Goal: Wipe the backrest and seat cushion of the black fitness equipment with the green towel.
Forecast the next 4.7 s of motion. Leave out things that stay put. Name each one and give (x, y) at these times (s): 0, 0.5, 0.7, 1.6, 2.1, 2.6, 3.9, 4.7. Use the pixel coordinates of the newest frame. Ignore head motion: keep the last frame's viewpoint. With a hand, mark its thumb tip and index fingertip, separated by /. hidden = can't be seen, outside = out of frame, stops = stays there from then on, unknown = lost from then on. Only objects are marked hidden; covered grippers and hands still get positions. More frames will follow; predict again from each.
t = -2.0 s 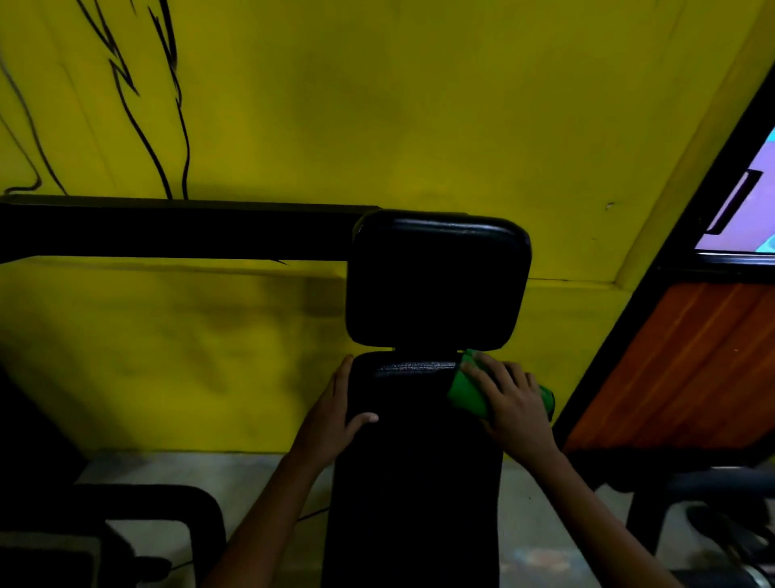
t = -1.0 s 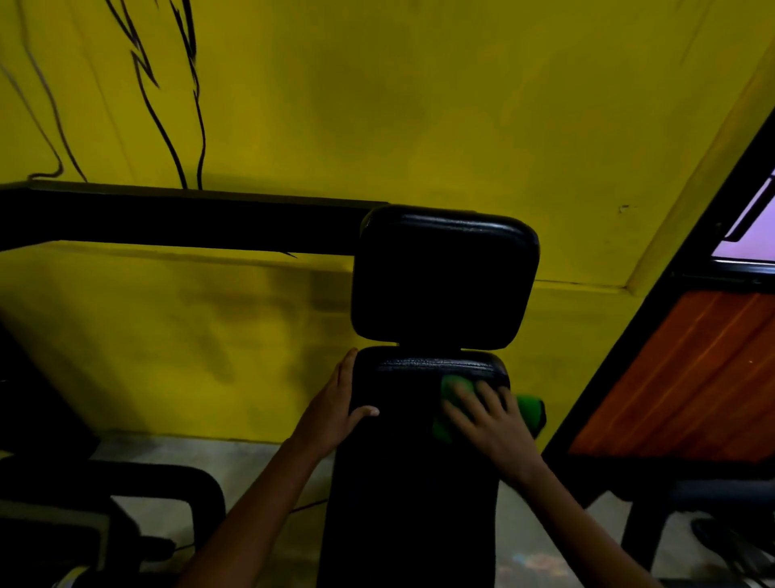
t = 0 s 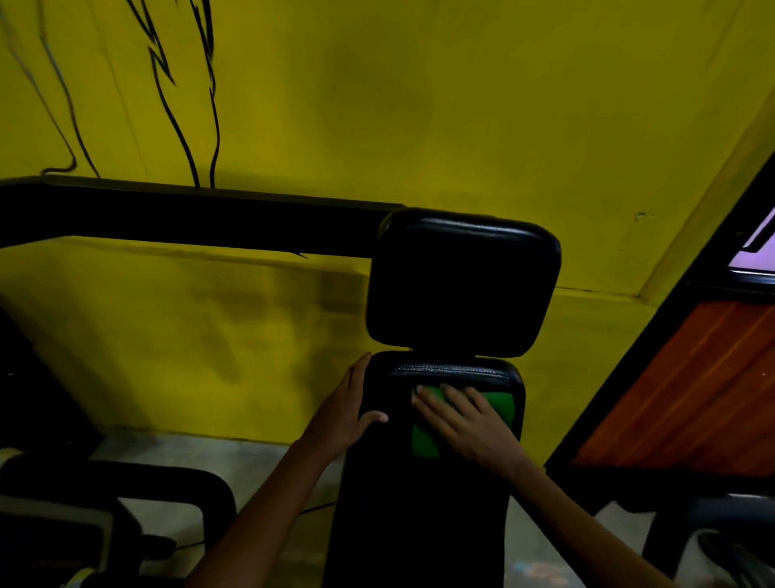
green towel: (460, 419) (446, 434) (435, 386) (412, 417) (400, 462) (392, 477) (440, 504) (472, 474)
left hand: (388, 409)/(369, 352) (368, 413)/(369, 353) (361, 410)/(368, 355) (354, 440)/(358, 380) (342, 500)/(343, 449) (334, 502)/(339, 450) (407, 392)/(412, 360) (403, 392)/(407, 360)
right hand: (433, 427)/(418, 387) (421, 434)/(401, 399) (410, 401)/(400, 355) (385, 427)/(373, 390) (381, 458)/(367, 428) (372, 479)/(356, 451) (424, 508)/(406, 482) (457, 474)/(448, 446)

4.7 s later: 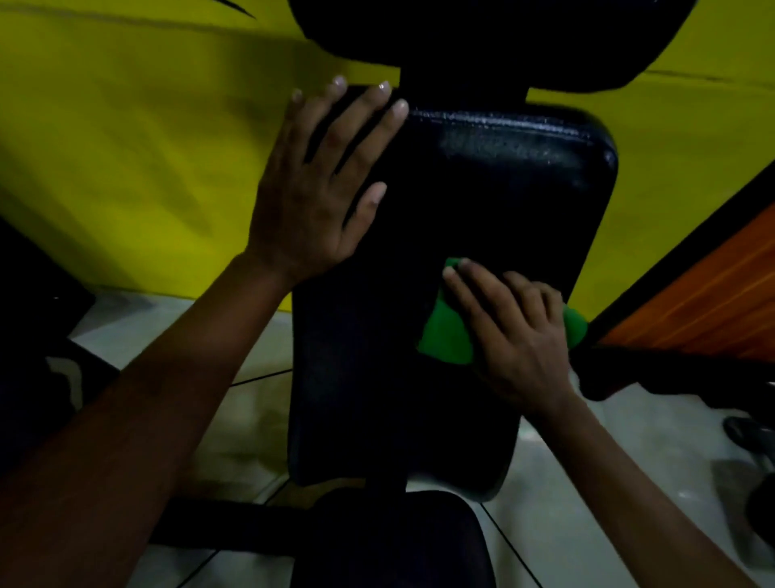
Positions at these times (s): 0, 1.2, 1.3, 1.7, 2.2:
green towel: (490, 319) (521, 349) (512, 399) (508, 375) (477, 354)
left hand: (375, 168)/(384, 99) (369, 316)/(382, 271) (372, 318)/(385, 273) (369, 315)/(383, 273) (368, 287)/(374, 228)
right hand: (466, 320)/(455, 274) (494, 354)/(498, 315) (483, 396)/(474, 357) (484, 367)/(493, 331) (449, 361)/(444, 326)

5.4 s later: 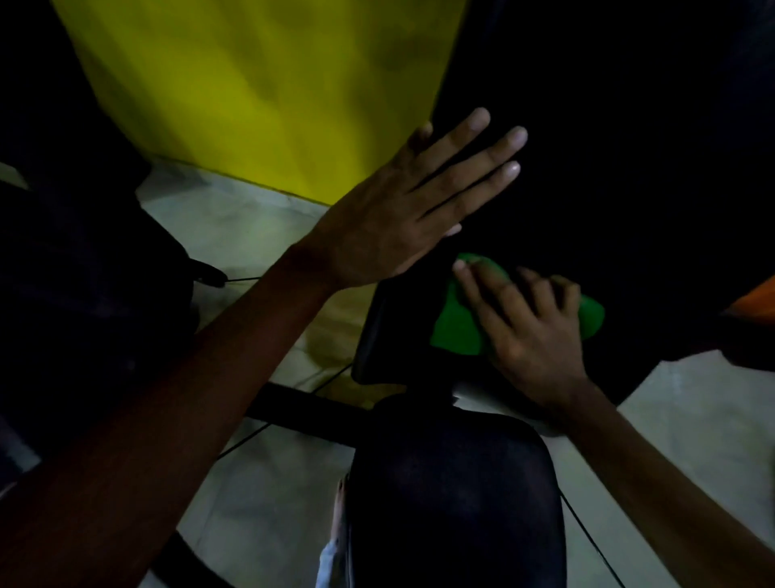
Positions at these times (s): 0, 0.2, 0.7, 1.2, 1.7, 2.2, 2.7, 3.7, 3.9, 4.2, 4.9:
green towel: (506, 309) (493, 364) (539, 390) (579, 411) (593, 436) (566, 437) (580, 417) (485, 397) (436, 384) (457, 389) (690, 294)
left hand: (449, 186)/(503, 146) (446, 220)/(510, 192) (456, 253)/(516, 215) (470, 284)/(539, 256) (482, 298)/(531, 269) (453, 326)/(496, 292) (426, 428)/(428, 386) (420, 474)/(400, 432) (420, 475)/(398, 435) (412, 474)/(386, 427) (550, 302)/(579, 233)
right hand: (469, 318)/(460, 277) (468, 362)/(442, 331) (516, 384)/(491, 352) (550, 393)/(531, 364) (569, 425)/(546, 396) (542, 422)/(522, 395) (542, 401)/(532, 367) (465, 398)/(453, 384) (414, 388)/(410, 378) (428, 385)/(411, 369) (633, 297)/(700, 222)

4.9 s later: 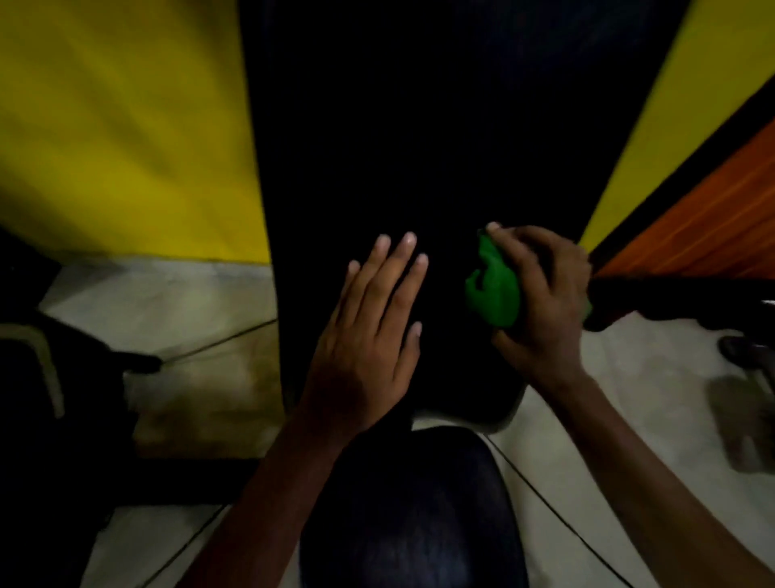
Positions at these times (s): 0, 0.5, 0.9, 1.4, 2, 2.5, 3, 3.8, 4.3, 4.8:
green towel: (515, 281) outside (649, 161) (610, 221) (606, 235) (575, 264) (578, 281) (581, 265) (567, 295) (556, 336)
left hand: (411, 315)/(413, 253) outside outside (606, 128)/(653, 3) (594, 143)/(628, 26) (587, 148)/(608, 42) (544, 217)/(573, 137) (523, 260)/(546, 199) (504, 295)/(521, 247) (487, 337)/(500, 295)
right hand: (480, 294)/(500, 224) (699, 16)/outside (663, 97)/(648, 103) (611, 156)/(595, 180) (621, 185)/(589, 197) (571, 237)/(562, 242) (575, 255)/(572, 257) (582, 241)/(576, 241) (562, 277)/(555, 279) (553, 312)/(546, 313)

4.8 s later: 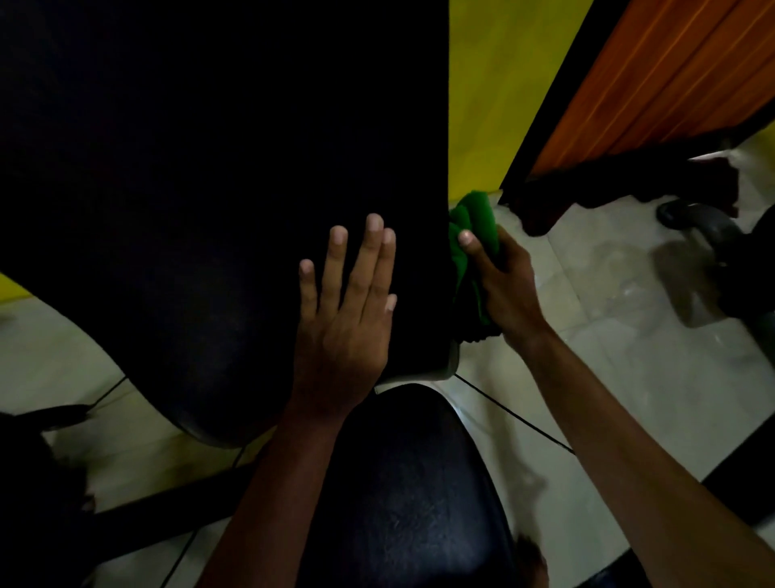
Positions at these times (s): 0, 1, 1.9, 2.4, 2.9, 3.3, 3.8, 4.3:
green towel: (473, 261) (474, 317) (481, 316) hidden hidden outside outside outside
left hand: (387, 288)/(374, 233) (388, 334)/(369, 291) (372, 362)/(350, 307) (76, 170)/outside outside outside outside outside/(3, 208)
right hand: (462, 233)/(457, 236) (460, 297)/(461, 304) (475, 281)/(476, 285) unknown

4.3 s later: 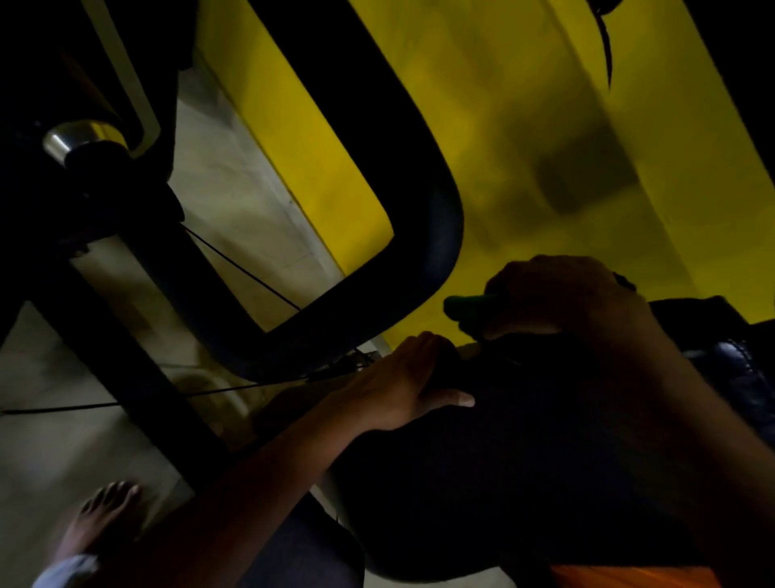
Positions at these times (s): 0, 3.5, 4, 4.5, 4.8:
green towel: (484, 312) (311, 368) (290, 379) (265, 389) (262, 389)
left hand: (472, 395)/(456, 351) (300, 433)/(274, 399) (291, 433)/(267, 403) (281, 455)/(259, 417) (278, 455)/(252, 419)
right hand: (474, 334)/(500, 314) (313, 397)/(323, 383) (291, 403)/(300, 381) (270, 410)/(278, 391) (274, 413)/(278, 396)

